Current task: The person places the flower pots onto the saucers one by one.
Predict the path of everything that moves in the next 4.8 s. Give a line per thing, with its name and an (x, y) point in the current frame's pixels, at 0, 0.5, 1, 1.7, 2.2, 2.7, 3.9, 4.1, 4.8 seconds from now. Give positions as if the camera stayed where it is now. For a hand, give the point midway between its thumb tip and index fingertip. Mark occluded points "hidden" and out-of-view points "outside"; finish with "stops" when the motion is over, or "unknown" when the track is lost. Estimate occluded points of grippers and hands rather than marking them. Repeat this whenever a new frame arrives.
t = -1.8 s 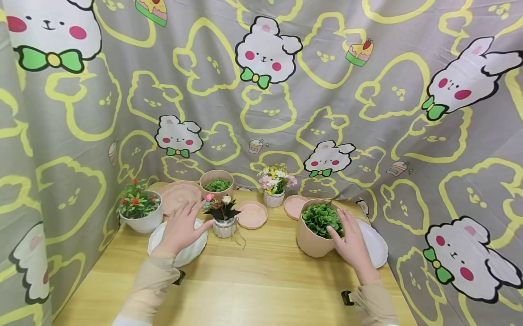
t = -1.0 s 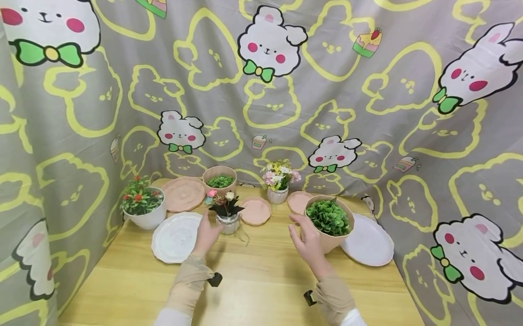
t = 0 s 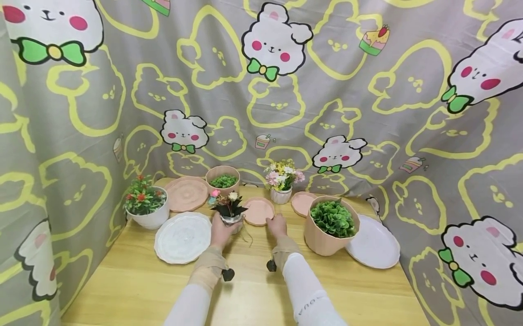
small ribbed white pot with roses and dark leaves: (230, 217) (230, 217) (230, 216) (255, 201) (261, 203) (260, 207) stops
left hand: (232, 218) (231, 217) (233, 215) (256, 201) (260, 203) (258, 207) (244, 203) (234, 207) (178, 226)

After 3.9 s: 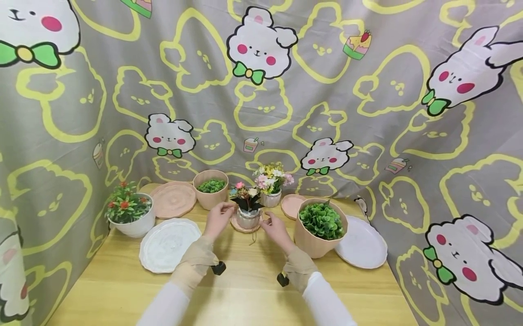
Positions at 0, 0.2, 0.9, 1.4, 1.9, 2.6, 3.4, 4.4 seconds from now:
left hand: (232, 208) (222, 211) (164, 233) (130, 257) (141, 260) stops
right hand: (262, 218) (263, 220) (260, 231) (252, 232) (245, 231) (222, 201) (223, 189) (224, 190)

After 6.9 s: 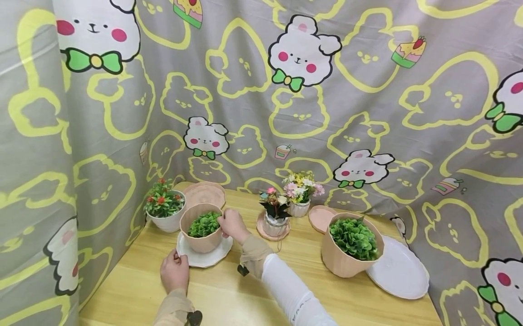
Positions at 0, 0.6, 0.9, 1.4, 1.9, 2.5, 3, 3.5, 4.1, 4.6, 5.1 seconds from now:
medium beige pot with low green plant: (202, 227) (202, 228) (202, 228) (202, 228) (207, 227) (221, 221) (229, 217) (234, 212) (240, 204) (243, 197) (243, 197)
white scalloped saucer: (204, 244) (204, 243) (205, 243) (206, 244) (210, 242) (224, 235) (231, 231) (235, 227) (240, 217) (243, 211) (243, 211)
left hand: (175, 255) (176, 255) (175, 256) (177, 256) (183, 257) (202, 251) (209, 246) (215, 241) (224, 233) (228, 228) (193, 225)
right hand: (220, 222) (234, 230) (234, 244) (228, 255) (232, 255) (247, 246) (253, 242) (255, 238) (256, 232) stops

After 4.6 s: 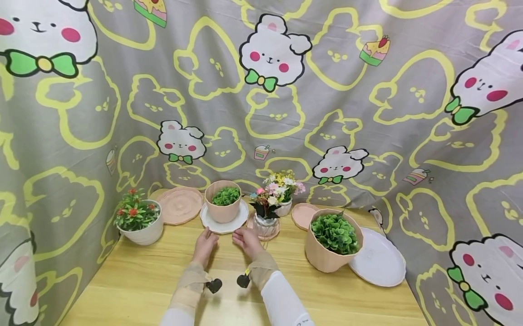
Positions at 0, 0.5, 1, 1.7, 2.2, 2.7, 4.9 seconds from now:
white pot with red flowers: (140, 221) (140, 221) (140, 221) (140, 223) (132, 230) (129, 236) (129, 237)
left hand: (210, 233) (171, 234) (122, 234) (116, 229) (105, 236) (99, 242) unknown
right hand: (238, 231) (235, 235) (231, 240) (231, 245) (230, 246) (213, 244) (179, 231)

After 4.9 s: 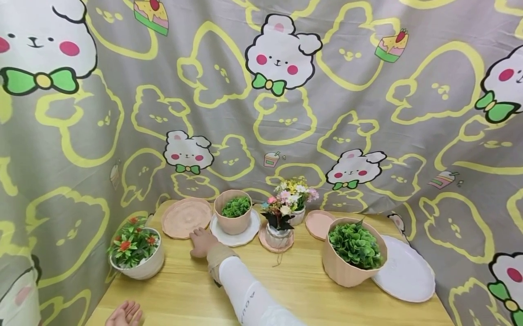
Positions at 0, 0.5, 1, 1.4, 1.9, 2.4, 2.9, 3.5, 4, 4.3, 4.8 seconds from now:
white pot with red flowers: (137, 253) (137, 253) (137, 253) (137, 253) (137, 253) (140, 257) (152, 257) (180, 249) (205, 251) (217, 255) (224, 259)
large pink saucer: (186, 218) (183, 226) (182, 233) stops
right hand: (188, 245) (189, 253) (189, 259) (187, 255) (190, 251) (194, 252) (185, 246) (198, 235) (220, 237) (232, 240) (241, 245)

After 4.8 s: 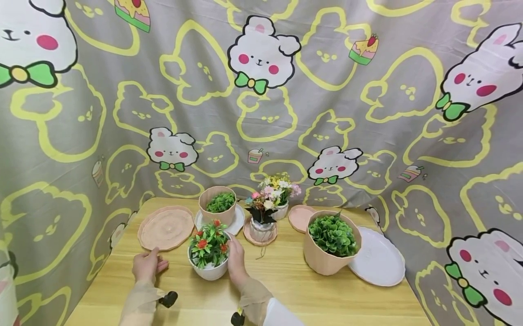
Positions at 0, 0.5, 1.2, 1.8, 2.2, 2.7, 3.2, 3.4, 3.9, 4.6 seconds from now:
white pot with red flowers: (209, 254) (211, 253) (211, 252) (193, 247) (173, 239) (158, 237) stops
large pink saucer: (166, 228) (166, 227) (163, 236) (160, 245) (162, 251) stops
left hand: (153, 254) (162, 251) (152, 261) (148, 272) (152, 278) stops
right hand: (226, 239) (226, 239) (226, 237) (209, 230) (189, 223) (175, 222) (174, 223) (176, 223) (174, 220) (200, 221)

